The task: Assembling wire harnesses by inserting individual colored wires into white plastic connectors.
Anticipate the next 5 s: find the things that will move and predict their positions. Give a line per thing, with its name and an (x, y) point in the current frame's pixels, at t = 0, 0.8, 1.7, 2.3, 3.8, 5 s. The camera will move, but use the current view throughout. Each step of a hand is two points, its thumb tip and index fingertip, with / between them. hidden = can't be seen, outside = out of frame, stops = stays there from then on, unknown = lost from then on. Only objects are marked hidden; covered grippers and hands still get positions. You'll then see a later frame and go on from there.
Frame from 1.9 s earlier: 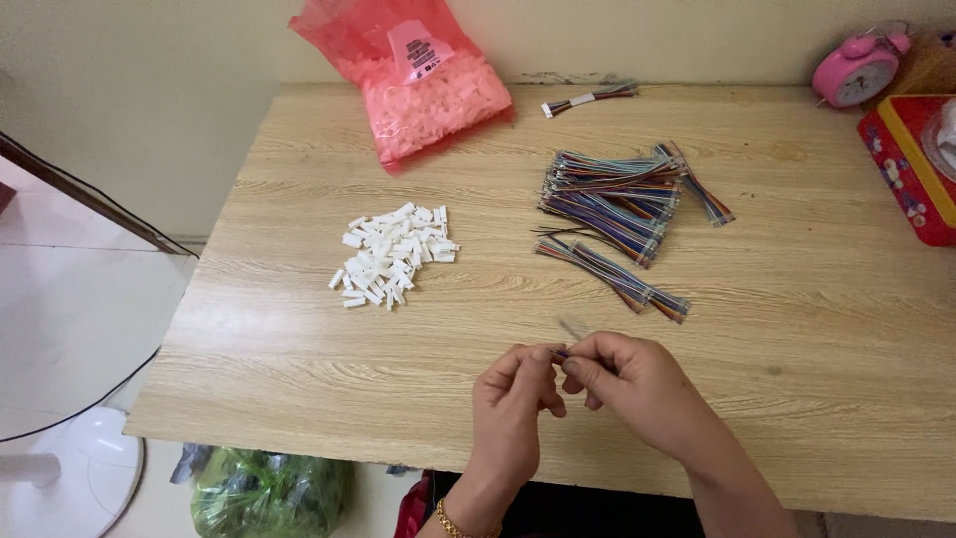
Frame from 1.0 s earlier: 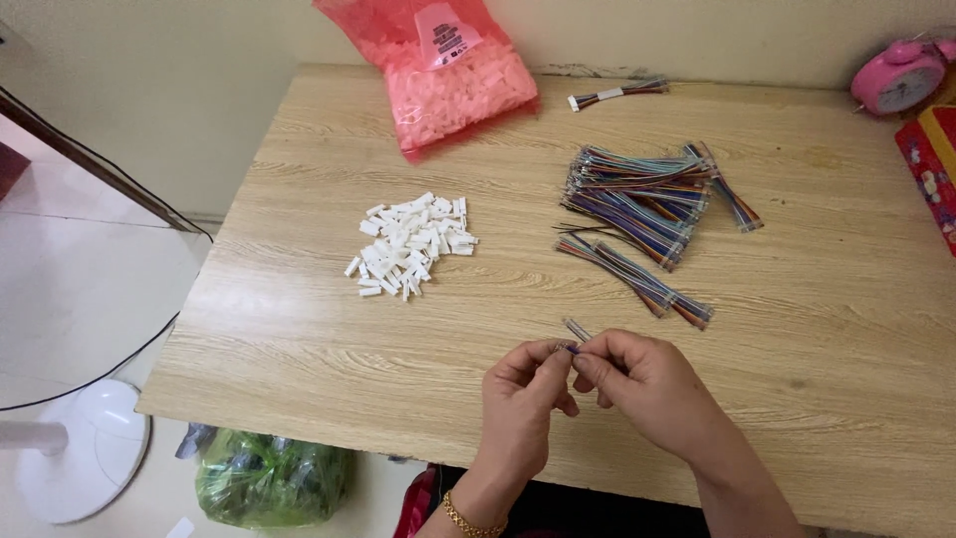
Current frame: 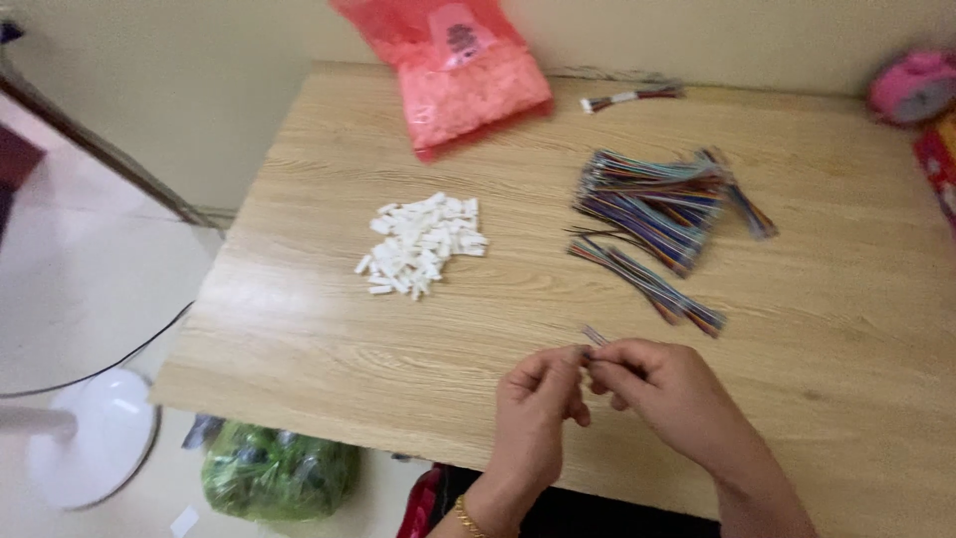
bundle of multicolored wires: (596, 345) (612, 353) (596, 343) (605, 356) stops
small white plastic connector: hidden hidden (542, 337) (579, 350) (583, 350) (571, 347)
left hand: (570, 356)/(587, 360) (435, 291)/(417, 285) (537, 343)/(540, 332) (570, 344)/(582, 330) (573, 348)/(588, 333) (562, 341)/(569, 324)
right hand: (602, 369)/(592, 367) (613, 361)/(621, 372) (604, 355)/(601, 368) (615, 368)/(618, 382) stops

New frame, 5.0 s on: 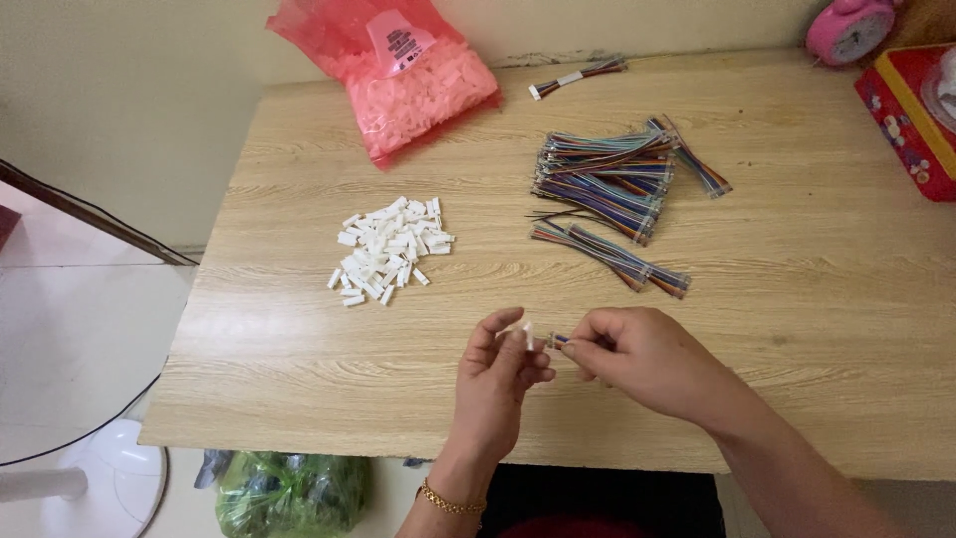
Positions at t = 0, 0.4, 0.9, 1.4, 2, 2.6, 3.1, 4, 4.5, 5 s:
bundle of multicolored wires: (563, 342) (567, 338) (617, 372) (572, 341) (564, 345) (565, 339) (569, 346) stops
left hand: (517, 332)/(524, 313) (552, 345)/(562, 341) (545, 340)/(554, 343) (539, 335)/(549, 333) (546, 342)/(557, 337) (545, 338)/(559, 340) (553, 344)/(563, 342) (538, 338)/(562, 345) (546, 352)/(556, 332) (550, 358)/(556, 331)
right hand: (568, 347)/(579, 362) (574, 347)/(575, 361) (587, 315)/(589, 322) (566, 344)/(565, 325) (570, 348)/(566, 351) (573, 352)/(569, 355) (573, 353)/(569, 359) (576, 350)/(571, 356) stops

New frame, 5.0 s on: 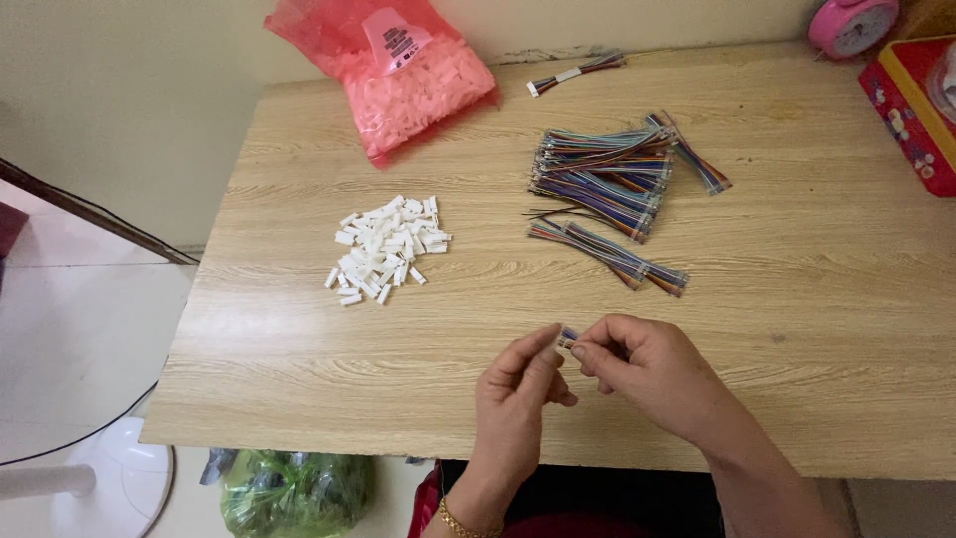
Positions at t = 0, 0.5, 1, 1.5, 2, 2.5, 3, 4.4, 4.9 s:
bundle of multicolored wires: (572, 338) (573, 337) (570, 342) (571, 342) (736, 381) (740, 383) (746, 382) (729, 374) (718, 369)
left hand: (549, 356)/(555, 330) (534, 340)/(548, 326) (536, 337)/(552, 322) (539, 337)/(553, 322) (545, 342)/(555, 329) (551, 349)/(560, 333) (561, 349)/(566, 333) (552, 351)/(559, 338) (543, 347)/(553, 333)
right hand: (581, 349)/(578, 356) (580, 354)/(578, 365) (578, 362)/(589, 371) (574, 363)/(587, 368) (570, 362)/(585, 362) (578, 365)/(594, 374) (576, 360)/(591, 364) (571, 360)/(587, 368) (567, 357)/(574, 371)

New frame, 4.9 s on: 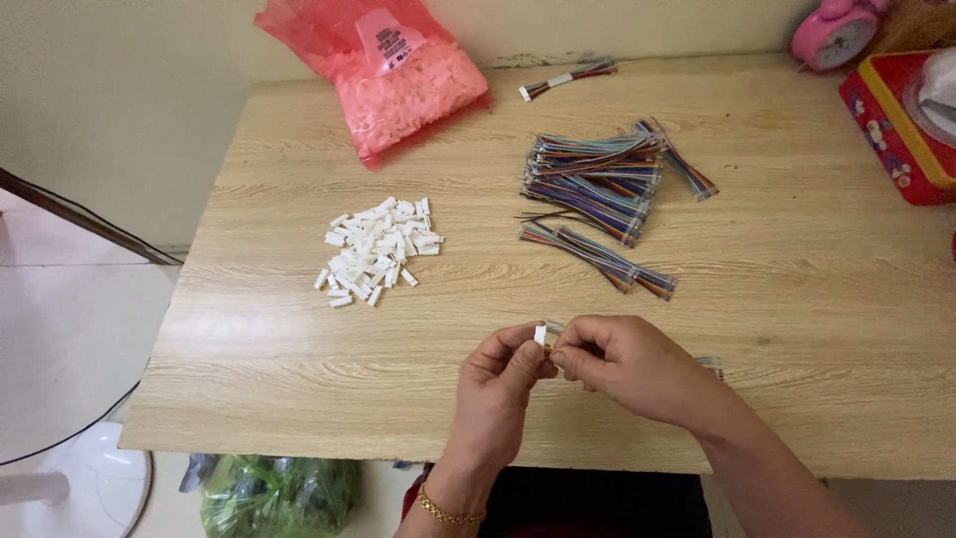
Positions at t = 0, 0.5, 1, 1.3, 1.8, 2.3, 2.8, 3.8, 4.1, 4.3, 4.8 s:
bundle of multicolored wires: (705, 366) (583, 343) (670, 305) (664, 286) (628, 301) (638, 289) (650, 302) (673, 301) (671, 302) (674, 307) (610, 309)
small white plastic connector: (539, 336) (536, 327) (532, 332) (531, 330) (528, 331) (534, 333) (544, 335) (548, 336) (547, 335) (551, 333) (516, 325)
left hand: (534, 346)/(544, 332) (526, 333)/(537, 321) (524, 328)/(536, 322) (520, 327)/(533, 322) (529, 340)/(535, 322) (534, 343)/(540, 323) (544, 345)/(550, 325) (541, 339)/(555, 321) (546, 343)/(555, 325) (551, 345)/(558, 326) (518, 335)/(523, 319)
right hand: (558, 355)/(565, 369) (556, 357)/(560, 349) (565, 351)/(552, 329) (567, 346)/(552, 326) (568, 343)/(555, 349) (572, 354)/(562, 351) (578, 351)/(564, 349) (582, 352)/(565, 347) (578, 355)/(563, 348) (574, 356)/(560, 350) (626, 394)/(616, 395)

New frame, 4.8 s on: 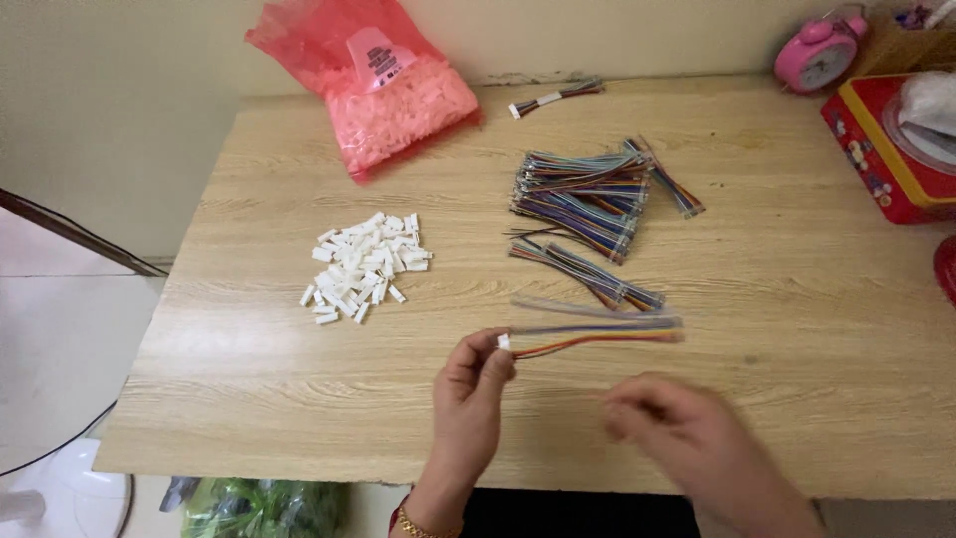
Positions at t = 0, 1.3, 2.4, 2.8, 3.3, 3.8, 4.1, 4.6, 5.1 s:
bundle of multicolored wires: (597, 327) (577, 343) (540, 347) (536, 349) (569, 360) (548, 341) (553, 355) (556, 371) (557, 353)
small white plastic connector: (503, 342) hidden (473, 344) (452, 335) (474, 344) (499, 348) hidden hidden hidden
left hand: (506, 352)/(511, 336) (553, 368)/(544, 349) (554, 363)/(562, 374) (574, 372)/(581, 387) (484, 350)/(491, 361) (541, 371)/(551, 369) (540, 373)/(549, 368) (516, 363)/(538, 376) (520, 363)/(534, 364)
right hand: (612, 414)/(603, 415) (625, 367)/(618, 374) (603, 385)/(595, 384) (600, 380)/(592, 384) (638, 378)/(631, 384) (562, 371)/(553, 353) (559, 379)/(551, 382) (562, 382)/(564, 393) (554, 374)/(550, 379)

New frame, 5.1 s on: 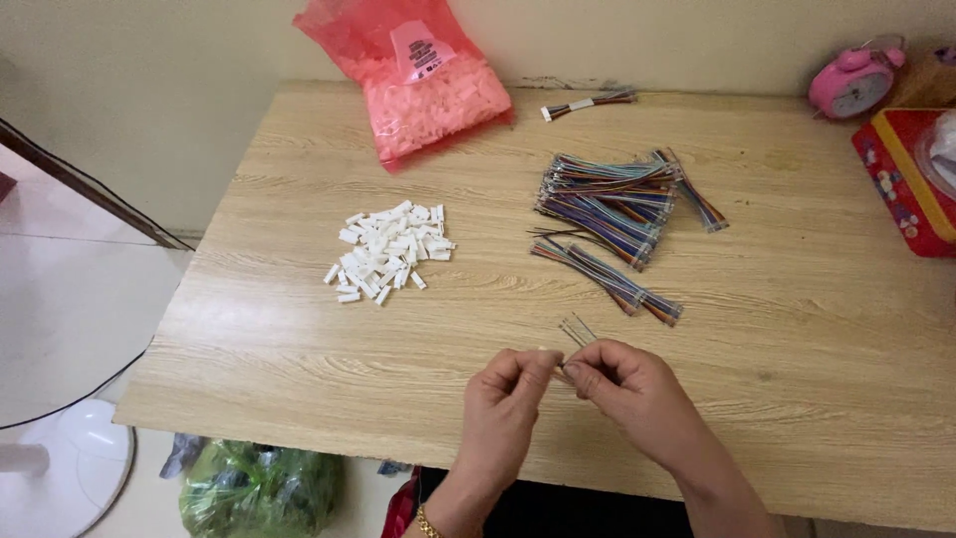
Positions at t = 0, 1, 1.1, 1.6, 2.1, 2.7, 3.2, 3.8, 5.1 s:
bundle of multicolored wires: (577, 351) (583, 359) (582, 360) (587, 370) (588, 372) (593, 377) (594, 376) (580, 363) (554, 351)
small white plastic connector: hidden (552, 362) (550, 363) (545, 372) (547, 373) (552, 367) (551, 367) (486, 349) (486, 322)
left hand: (541, 358)/(554, 360) (546, 367)/(553, 369) (546, 364)/(553, 370) (533, 363)/(543, 372) (535, 366)/(547, 375) (547, 373)/(559, 375) (547, 372)/(559, 371) (482, 354)/(495, 350) (585, 358)/(596, 371)
right hand: (572, 372)/(567, 377) (577, 380)/(579, 386) (575, 382)/(578, 388) (575, 377)/(576, 387) (572, 380)/(573, 392) (575, 379)/(584, 386) (570, 377)/(574, 383) (632, 368)/(624, 373) (623, 382)/(616, 379)

